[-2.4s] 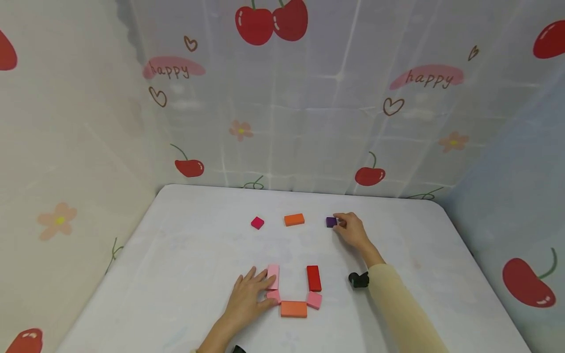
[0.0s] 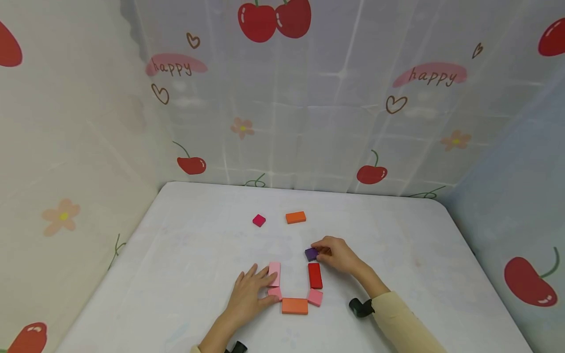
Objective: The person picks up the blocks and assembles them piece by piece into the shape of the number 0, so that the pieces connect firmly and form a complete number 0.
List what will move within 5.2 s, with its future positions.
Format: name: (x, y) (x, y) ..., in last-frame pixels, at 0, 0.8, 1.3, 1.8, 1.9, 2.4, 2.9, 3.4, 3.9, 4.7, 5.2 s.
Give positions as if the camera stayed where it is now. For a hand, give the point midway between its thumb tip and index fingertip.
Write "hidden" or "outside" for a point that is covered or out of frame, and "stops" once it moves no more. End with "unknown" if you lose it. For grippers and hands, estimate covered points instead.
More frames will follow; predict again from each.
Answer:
right hand: (317, 253) (317, 254) (317, 253) (319, 255) (317, 261) (314, 277) stops

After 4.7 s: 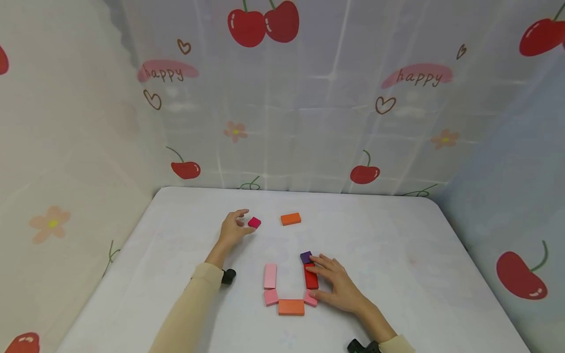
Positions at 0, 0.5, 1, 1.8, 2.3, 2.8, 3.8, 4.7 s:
small magenta square block: (254, 223) (255, 222) (254, 224) (271, 250) (272, 256) stops
left hand: (253, 219) (255, 223) (255, 226) (272, 250) (273, 256) (273, 257) (274, 256) (272, 247)

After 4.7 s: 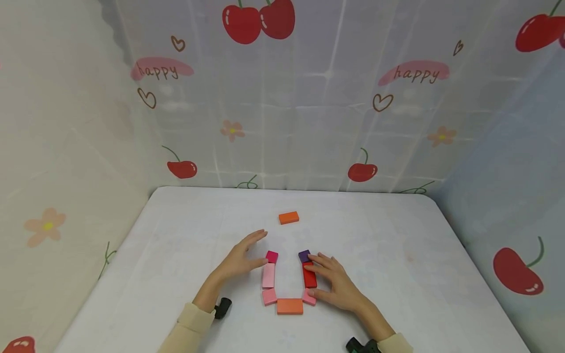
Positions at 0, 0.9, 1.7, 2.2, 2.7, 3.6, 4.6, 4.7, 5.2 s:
orange rectangular block: (289, 218) (289, 218) (289, 218) (289, 218) (289, 218) (288, 219) (288, 232) (289, 235) (289, 246)
left hand: (270, 246) (275, 281) unknown

